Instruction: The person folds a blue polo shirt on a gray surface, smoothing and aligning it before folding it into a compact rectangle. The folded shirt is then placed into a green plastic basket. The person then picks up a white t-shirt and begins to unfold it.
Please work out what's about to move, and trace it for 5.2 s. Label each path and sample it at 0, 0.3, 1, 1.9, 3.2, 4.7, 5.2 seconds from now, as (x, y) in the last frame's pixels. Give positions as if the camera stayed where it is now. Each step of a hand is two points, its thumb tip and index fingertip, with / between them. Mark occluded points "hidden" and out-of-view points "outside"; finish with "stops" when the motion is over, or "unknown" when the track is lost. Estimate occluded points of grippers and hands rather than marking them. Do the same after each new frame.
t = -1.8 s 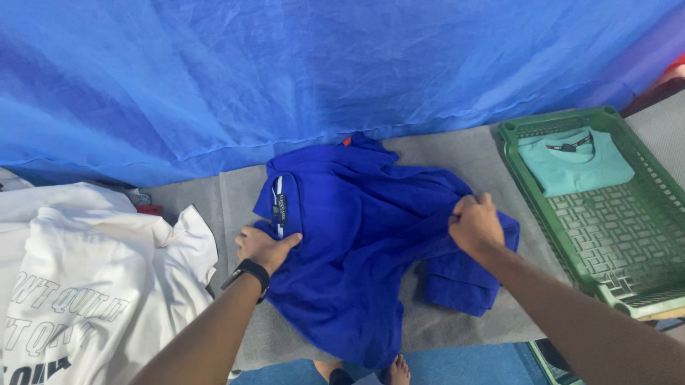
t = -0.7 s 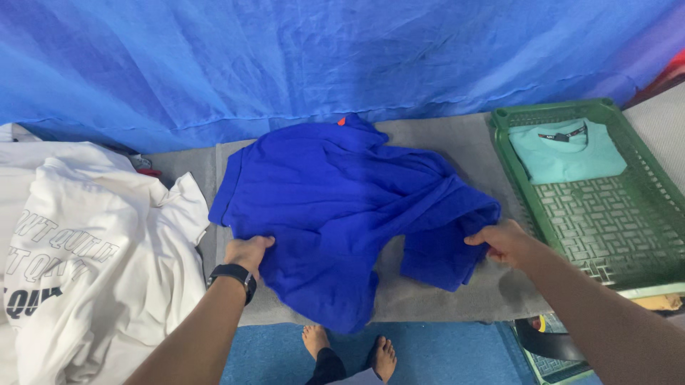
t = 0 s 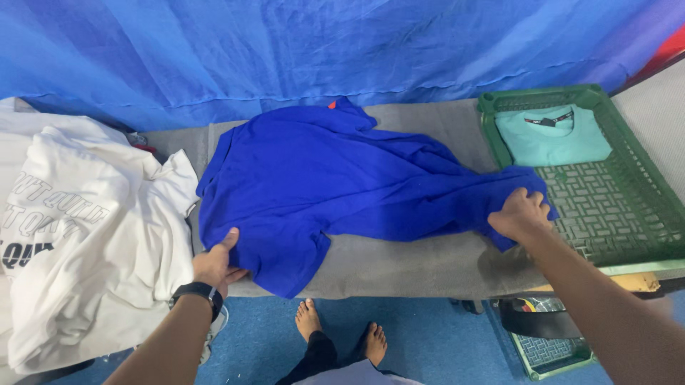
blue polo shirt: (353, 187) (346, 189) (332, 203) (355, 215) (349, 215) (335, 183) (333, 183)
left hand: (234, 230)/(225, 246) (234, 244)/(235, 243) (203, 248)/(205, 259) (223, 258)/(209, 257) (259, 174)/(253, 171) (201, 125)/(186, 124) (208, 120)/(197, 120)
right hand: (494, 217)/(518, 193) (458, 208)/(475, 182) (439, 221)/(433, 209) (483, 302)/(500, 300) (420, 178)/(428, 166) (391, 127)/(407, 124) (423, 101)/(432, 114)

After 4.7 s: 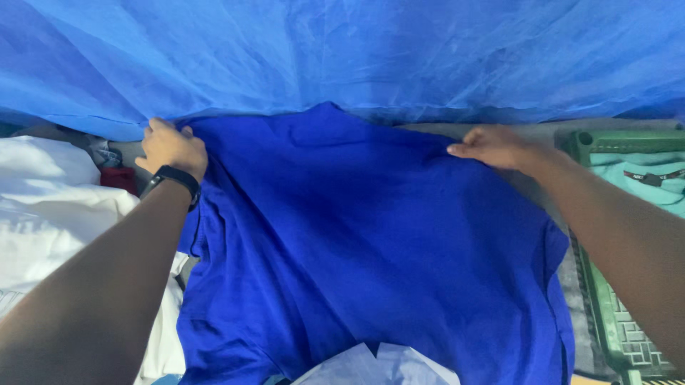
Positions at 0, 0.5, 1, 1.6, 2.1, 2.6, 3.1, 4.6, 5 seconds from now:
blue polo shirt: (369, 241) (367, 243) (380, 241) (386, 242) (378, 243) (387, 246) (385, 235) (395, 227) (393, 231)
left hand: (189, 131)/(168, 127) (198, 124)/(183, 122) (198, 124)/(182, 122) (240, 189)/(201, 171) (239, 241)/(194, 221) (236, 280)/(190, 279) (189, 285)/(198, 274) (236, 350)/(225, 340) (220, 350)/(230, 354)
right hand: (450, 155)/(468, 143) (504, 126)/(505, 133) (504, 126)/(522, 113) (536, 150)/(558, 147) (488, 191)/(525, 160) (484, 278)/(513, 253) (532, 311)/(601, 324) (581, 333)/(609, 349) (543, 307)/(567, 300)

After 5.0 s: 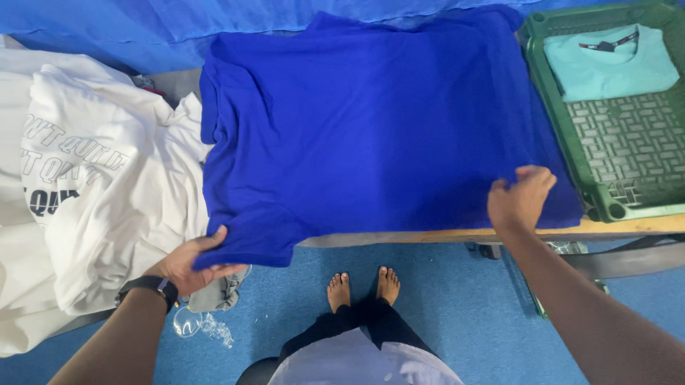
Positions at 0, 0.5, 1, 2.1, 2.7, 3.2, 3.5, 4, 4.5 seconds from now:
blue polo shirt: (369, 130) (368, 130) (367, 127) (363, 130) (366, 151) stops
white t-shirt with lettering: (102, 176) (102, 176) (102, 176) (102, 176) (83, 207) (107, 207) (109, 208) (105, 208) (94, 208)
left hand: (224, 238)/(233, 245) (255, 187)/(247, 184) (281, 189)/(255, 159) (247, 179)/(215, 158) (186, 156)/(182, 151) (179, 178)/(172, 157) (158, 181)/(153, 162) (126, 184)/(117, 161) (209, 102)/(190, 82)
right hand: (506, 181)/(526, 170) (354, 196)/(365, 158) (408, 179)/(423, 145) (509, 176)/(543, 156) (459, 165)/(495, 144) (354, 138)/(379, 108) (300, 143)/(318, 111) (297, 151)/(315, 121) (295, 157)/(312, 125)

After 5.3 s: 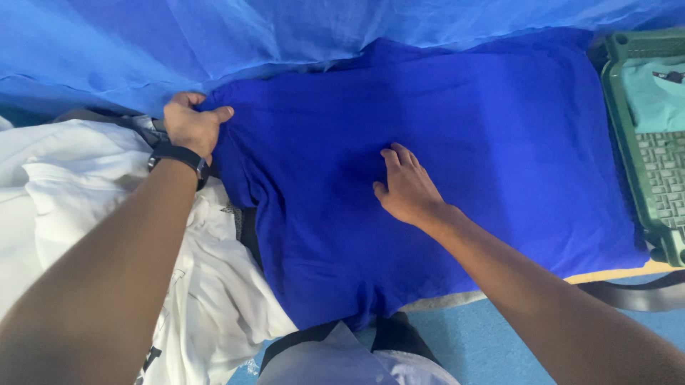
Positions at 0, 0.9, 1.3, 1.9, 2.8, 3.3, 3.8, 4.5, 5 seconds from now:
blue polo shirt: (428, 171) (407, 172) (429, 169) (439, 158) (454, 163) (465, 173) (481, 156) (435, 130) (432, 133)
left hand: (229, 109)/(205, 102) (211, 197)/(215, 201) (217, 207)/(217, 208) (283, 240)/(268, 242) (362, 299)/(341, 284) (326, 305)/(324, 304) (317, 238)/(324, 245) (298, 176)/(292, 167) (293, 225)/(265, 204)
right hand: (377, 185)/(388, 149) (423, 208)/(429, 171) (484, 207)/(500, 169) (549, 207)/(574, 176) (608, 254)/(634, 215) (654, 243)/(650, 234) (630, 219)/(643, 188) (617, 153)/(615, 126) (613, 117)/(629, 88)

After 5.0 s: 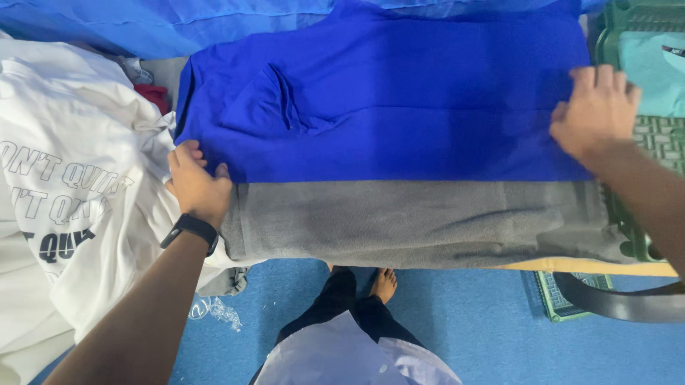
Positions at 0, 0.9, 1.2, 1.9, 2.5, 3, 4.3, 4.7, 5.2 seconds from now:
blue polo shirt: (380, 102) (390, 95) (382, 117) (367, 128) (364, 128) (357, 141) (362, 134) (375, 126) (384, 120)
left hand: (223, 171)/(196, 146) (156, 153)/(134, 140) (169, 187)/(158, 177) (261, 183)/(244, 156) (435, 178)/(437, 178) (523, 170)/(535, 152) (551, 153)/(541, 128) (564, 135)/(554, 122) (576, 133)/(560, 119)
right hand: (564, 104)/(583, 74) (468, 161)/(465, 155) (452, 188)/(446, 183) (546, 187)/(551, 175) (559, 182)/(566, 184) (554, 169)/(565, 162) (573, 148)/(588, 138) (570, 203)/(579, 198) (597, 199)/(604, 209)

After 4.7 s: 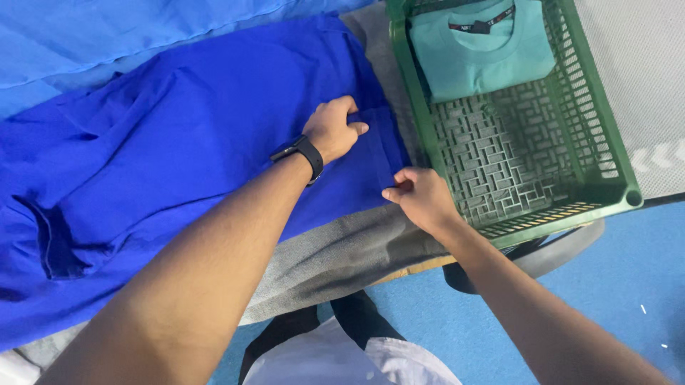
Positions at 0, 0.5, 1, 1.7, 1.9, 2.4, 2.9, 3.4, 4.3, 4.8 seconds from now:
blue polo shirt: (171, 166) (175, 158) (181, 161) (187, 157) (200, 161) (190, 159) (169, 161) (169, 161) (149, 178) (145, 173)
left hand: (365, 125)/(356, 112) (370, 122)/(355, 110) (306, 170)/(286, 146) (117, 208)/(107, 202) (90, 233)/(95, 213) (70, 218)/(76, 206) (194, 227)/(161, 188) (110, 264)/(72, 227) (16, 242)/(8, 221) outside
right hand: (385, 193)/(396, 184) (404, 184)/(417, 190) (337, 164)/(338, 132) (336, 132)/(339, 116) (359, 131)/(367, 109) (345, 119)/(354, 91) (268, 191)/(273, 145) (308, 160)/(318, 119) (35, 266)/outside (16, 200)/(21, 172)

